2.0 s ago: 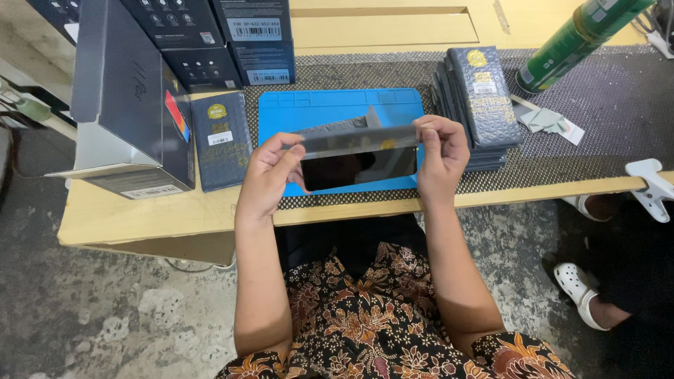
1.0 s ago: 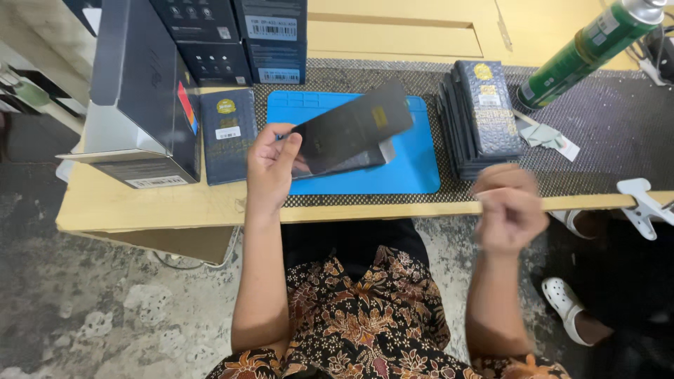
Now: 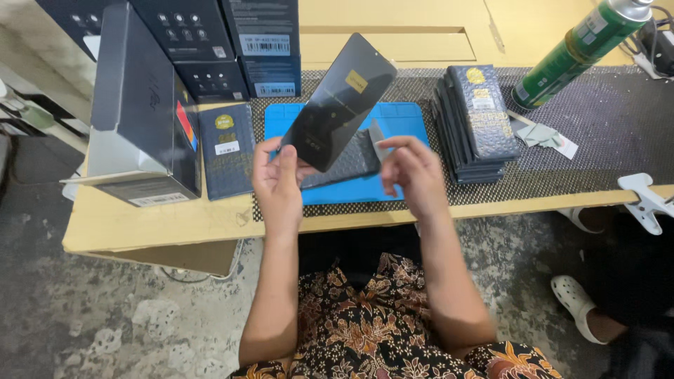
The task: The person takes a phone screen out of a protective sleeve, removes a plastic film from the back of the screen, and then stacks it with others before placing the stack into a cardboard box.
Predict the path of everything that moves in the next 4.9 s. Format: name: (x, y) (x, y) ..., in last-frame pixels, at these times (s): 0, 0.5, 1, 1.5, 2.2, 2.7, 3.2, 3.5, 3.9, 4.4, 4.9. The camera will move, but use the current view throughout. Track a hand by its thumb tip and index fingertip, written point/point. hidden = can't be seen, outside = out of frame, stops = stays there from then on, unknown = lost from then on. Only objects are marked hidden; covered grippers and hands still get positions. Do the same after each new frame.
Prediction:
black phone screen with yellow sticker: (339, 102) (399, 107) (422, 116) (451, 123) (442, 117) (453, 111) (441, 95) (415, 99) hidden hidden hidden
dark bubble sleeve: (345, 161) (345, 161) (345, 161) (339, 160) (347, 162) (351, 160) (384, 146) (389, 145) (392, 130) (371, 166) (365, 162)
left hand: (287, 149)/(291, 140) (357, 161)/(353, 151) (364, 154)/(365, 146) (366, 183)/(361, 141) (358, 182)/(382, 124) (365, 184)/(383, 113) (397, 164)/(378, 94) (406, 156)/(381, 88) (415, 146)/(360, 81) (354, 144)/(346, 93) (349, 142)/(358, 126)
right hand: (403, 149)/(387, 139) (401, 129)/(399, 109) (413, 131)/(415, 115) (445, 131)/(452, 119) (432, 126)/(436, 109) (438, 118)/(442, 104) (428, 106)/(428, 95) (438, 91)/(428, 62) (411, 130)/(427, 64) (386, 133)/(386, 118) (379, 137)/(372, 134)

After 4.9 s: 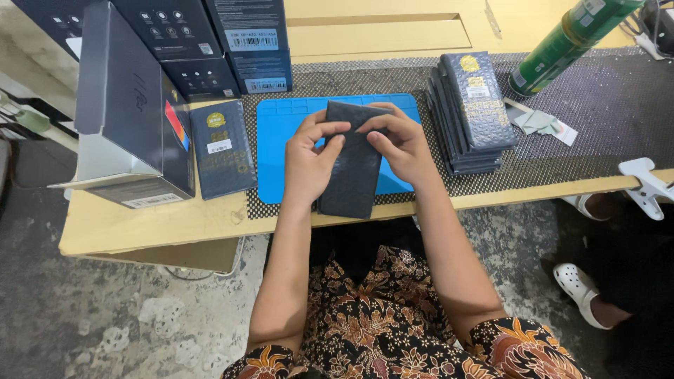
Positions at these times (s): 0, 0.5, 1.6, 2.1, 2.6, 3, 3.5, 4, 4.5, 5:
dark bubble sleeve: (352, 160) (348, 132) (515, 80) (486, 92) (487, 93) (482, 95) stops
dark bubble sleeve: (222, 148) (222, 148) (222, 148) (222, 148) (222, 148) (222, 148) (217, 145) (231, 140) (332, 159) (335, 151)
left hand: (340, 138)/(349, 121) (328, 126)/(322, 136) (431, 171)/(427, 158) (485, 161)/(475, 113) (475, 150)/(470, 107) (335, 156)/(323, 130) (253, 167)/(236, 149) (243, 170)/(235, 151) (295, 174)/(312, 147) (286, 158)/(303, 129)
right hand: (370, 132)/(363, 129) (376, 164)/(391, 119) (514, 124)/(536, 105) (507, 117)/(523, 110) (494, 112)/(509, 93) (471, 140)/(473, 132) (350, 173)/(347, 175) (355, 172)/(352, 175) (371, 170)/(405, 118) (380, 157)/(394, 128)

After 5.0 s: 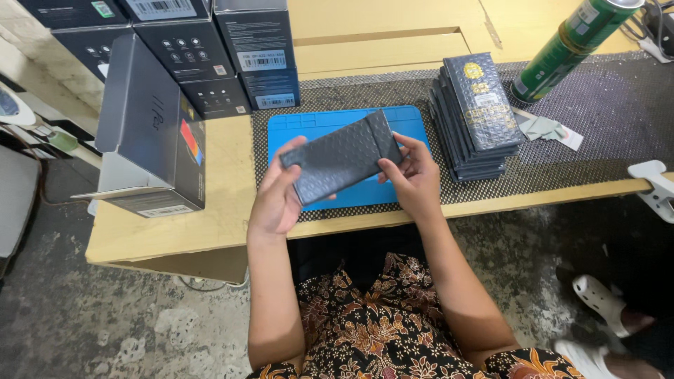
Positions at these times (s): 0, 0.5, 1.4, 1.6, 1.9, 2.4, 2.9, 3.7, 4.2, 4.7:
dark bubble sleeve: (340, 158) (324, 161) (319, 168) (319, 167) (323, 169) (324, 168) (322, 170) (326, 173) stops
left hand: (294, 165)/(310, 138) (298, 172)/(283, 141) (308, 180)/(300, 157) (340, 182)/(310, 157) (363, 174)/(347, 155) (361, 174)/(349, 155) (357, 184)/(360, 171) (362, 185)/(366, 185) (363, 185)/(369, 183) (362, 187)/(370, 172)
right hand: (384, 163)/(396, 135) (363, 180)/(362, 154) (361, 182)/(360, 174) (364, 179)/(365, 175) (369, 172)/(373, 177) (375, 164)/(376, 169) (359, 185)/(362, 166) (370, 171)/(371, 173) (380, 159)/(384, 162) (388, 159)/(383, 164)

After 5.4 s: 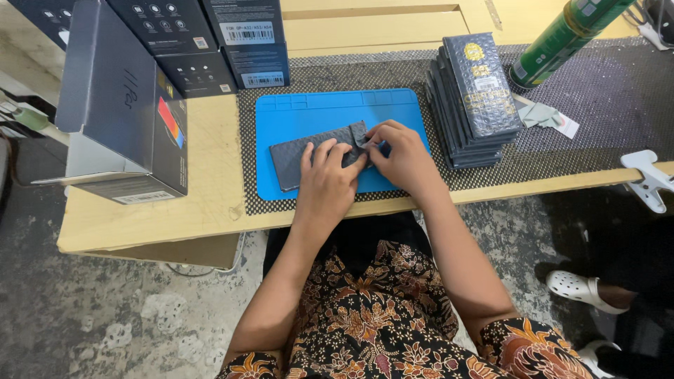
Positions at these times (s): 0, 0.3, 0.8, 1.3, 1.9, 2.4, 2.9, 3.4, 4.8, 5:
left hand: (352, 174)/(364, 161) (354, 175)/(366, 160) (356, 169)/(365, 154) (356, 175)/(364, 147) (356, 174)/(360, 145) (356, 174)/(361, 144) (358, 173)/(363, 145) (358, 172)/(360, 132) stops
right hand: (371, 148)/(372, 149) (374, 138)/(377, 143) (379, 150)/(380, 141) (366, 158)/(364, 128) (371, 138)/(366, 135) (373, 128)/(375, 133) (379, 125)/(385, 124) (370, 149)/(369, 131) (372, 122)/(378, 121) (377, 119)/(380, 120)

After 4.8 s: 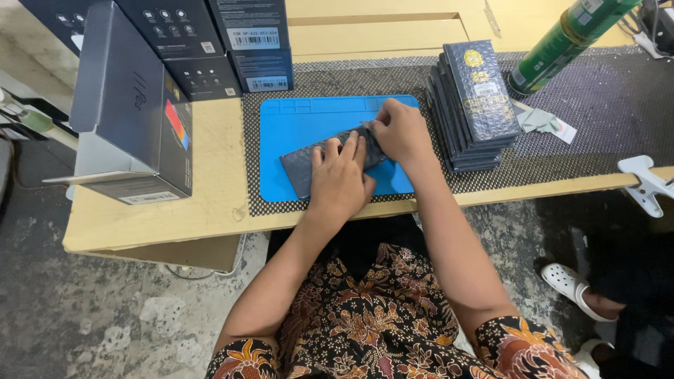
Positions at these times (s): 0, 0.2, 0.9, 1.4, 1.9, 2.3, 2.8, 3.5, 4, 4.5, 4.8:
dark bubble sleeve: (332, 161) (332, 160) (357, 144) (354, 142) (348, 151) (301, 142) (290, 152) stops
phone screen with silver back and orange flex cable: hidden hidden hidden hidden hidden (422, 126) (393, 159) (350, 125) (351, 125) stops
left hand: (362, 176)/(361, 138) (362, 175)/(362, 137) (369, 173)/(365, 125) (364, 176)/(361, 116) (357, 184)/(365, 119) (320, 174)/(318, 108) (367, 189)/(387, 168) (358, 166)/(362, 156) stops
right hand: (374, 125)/(380, 124) (379, 122)/(382, 123) (406, 137)/(402, 117) (395, 142)/(390, 140) (392, 158)/(392, 158) (479, 119)/(477, 125) (436, 98)/(426, 108) (383, 150)/(381, 142) (384, 147)/(379, 144) (375, 148)/(379, 148) (370, 150)/(375, 150)

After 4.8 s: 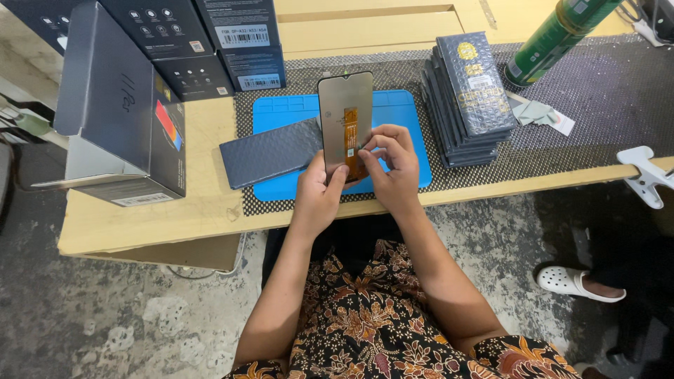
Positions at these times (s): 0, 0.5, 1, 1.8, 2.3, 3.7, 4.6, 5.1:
phone screen with silver back and orange flex cable: (347, 126) (342, 122) (338, 122) (314, 125) (318, 126) (317, 128) (308, 55) (305, 44)
left hand: (347, 163)/(354, 157) (342, 159)/(352, 148) (329, 156)/(333, 130) (333, 185)/(307, 129) (328, 171)/(317, 135) (324, 171)/(307, 134) (319, 114)/(299, 53) (314, 98)/(290, 30)
right hand: (363, 147)/(368, 148) (343, 162)/(351, 163) (339, 186)/(359, 170) (333, 186)/(337, 189) (328, 190)/(334, 197) (352, 179)/(376, 189) (354, 182)/(350, 175) (364, 182)/(359, 163)

